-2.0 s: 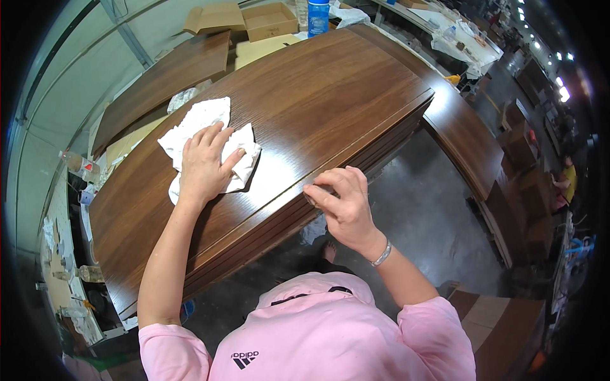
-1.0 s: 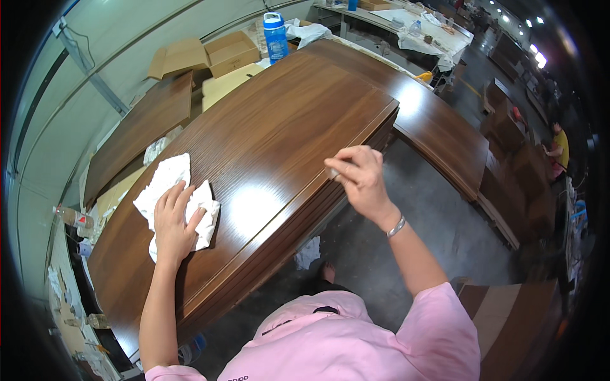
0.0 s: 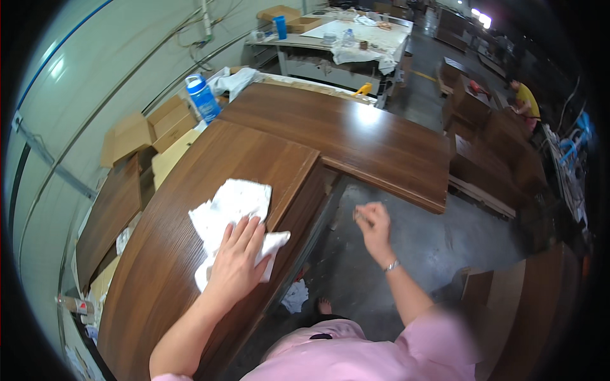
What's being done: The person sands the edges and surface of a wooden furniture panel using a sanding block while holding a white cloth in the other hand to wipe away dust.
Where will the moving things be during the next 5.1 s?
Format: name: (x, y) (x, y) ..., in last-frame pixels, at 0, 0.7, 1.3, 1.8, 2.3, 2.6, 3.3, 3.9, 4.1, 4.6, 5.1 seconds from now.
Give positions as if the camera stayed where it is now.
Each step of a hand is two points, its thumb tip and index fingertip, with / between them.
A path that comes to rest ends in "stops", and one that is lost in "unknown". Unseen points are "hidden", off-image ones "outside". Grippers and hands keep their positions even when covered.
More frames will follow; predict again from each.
white cloth: (236, 224) (287, 157) (296, 184) (290, 181) (278, 210) (292, 178) (204, 340) outside (224, 330) (179, 365) (237, 249)
small brown sanding block: (359, 216) (395, 257) (390, 260) (388, 260) (397, 265) (396, 246) (246, 194) (269, 165) (271, 161) (273, 162) (349, 134)
left hand: (266, 258)/(261, 227) (305, 178)/(317, 155) (307, 190)/(309, 165) (300, 183)/(299, 158) (283, 213)/(284, 185) (306, 173)/(303, 149) (212, 343)/(182, 324) outside (231, 328)/(220, 313) (208, 349)/(190, 341) (288, 281)/(282, 245)
right hand: (357, 220)/(358, 210) (391, 259)/(394, 250) (388, 262)/(390, 254) (385, 262)/(388, 254) (392, 268)/(396, 259) (392, 245)/(394, 238) (245, 197)/(236, 186) (262, 157)/(255, 151) (267, 153)/(258, 149) (266, 154)/(257, 149) (346, 126)/(342, 122)

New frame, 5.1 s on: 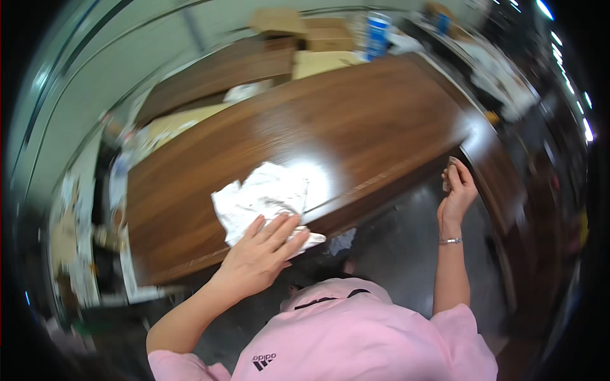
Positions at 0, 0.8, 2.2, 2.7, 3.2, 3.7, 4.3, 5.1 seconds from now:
white cloth: (265, 205) (362, 164) (359, 167) (337, 165) (311, 172) (266, 195) (261, 194) (250, 208)
small brown sanding block: (448, 175) (406, 283) (441, 265) (438, 225) (411, 203) (278, 172) (281, 185) (266, 194)
left hand: (286, 263)/(305, 233) (370, 213)/(401, 193) (354, 205)/(373, 193) (358, 207)/(375, 197) (352, 214)/(344, 191) (280, 202)/(277, 185) (278, 213)/(274, 196) (266, 223)/(261, 200)
right hand: (452, 165)/(451, 158) (413, 277)/(416, 272) (443, 259)/(446, 253) (438, 221)/(442, 213) (424, 215)/(425, 186) (390, 196)/(411, 162) (383, 198)/(387, 170) (388, 180)/(401, 175)

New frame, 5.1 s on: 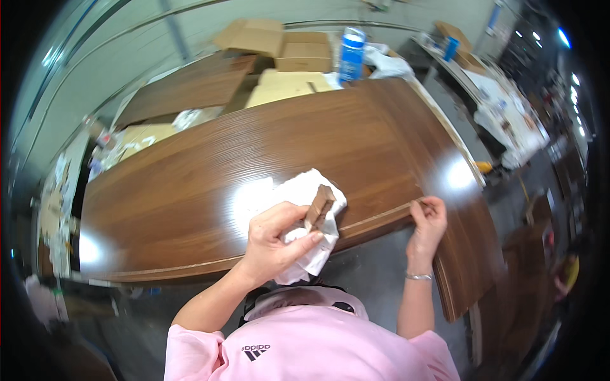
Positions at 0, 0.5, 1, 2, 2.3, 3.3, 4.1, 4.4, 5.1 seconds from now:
white cloth: (300, 221) (109, 284) (105, 293) (63, 248) (112, 245) (222, 226) (406, 143) (200, 205) (80, 258)
small brown sanding block: (319, 208) (79, 272) (92, 265) hidden hidden hidden hidden hidden hidden
left hand: (317, 237)/(314, 214) (93, 279)/(86, 270) (97, 271)/(94, 271) (72, 260)/(64, 246) (88, 235)/(85, 219) (112, 230)/(111, 214) (153, 216)/(142, 184) (228, 245)/(221, 201) (84, 262)/(73, 255)
right hand: (411, 203)/(423, 199) (422, 199)/(428, 190) (231, 221)/(226, 208) (101, 269)/(111, 230) (115, 256)/(115, 234) (209, 257)/(212, 236) (392, 146)/(392, 130) (214, 238)/(228, 208) (252, 225)/(250, 198)

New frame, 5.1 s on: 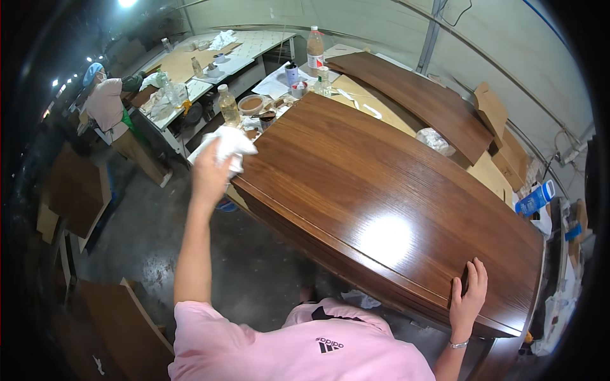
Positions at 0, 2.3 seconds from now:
white cloth: (229, 149) (371, 314)
left hand: (231, 157)/(222, 137) (375, 297)/(382, 290)
right hand: (457, 282)/(471, 264) (534, 275)/(531, 275)

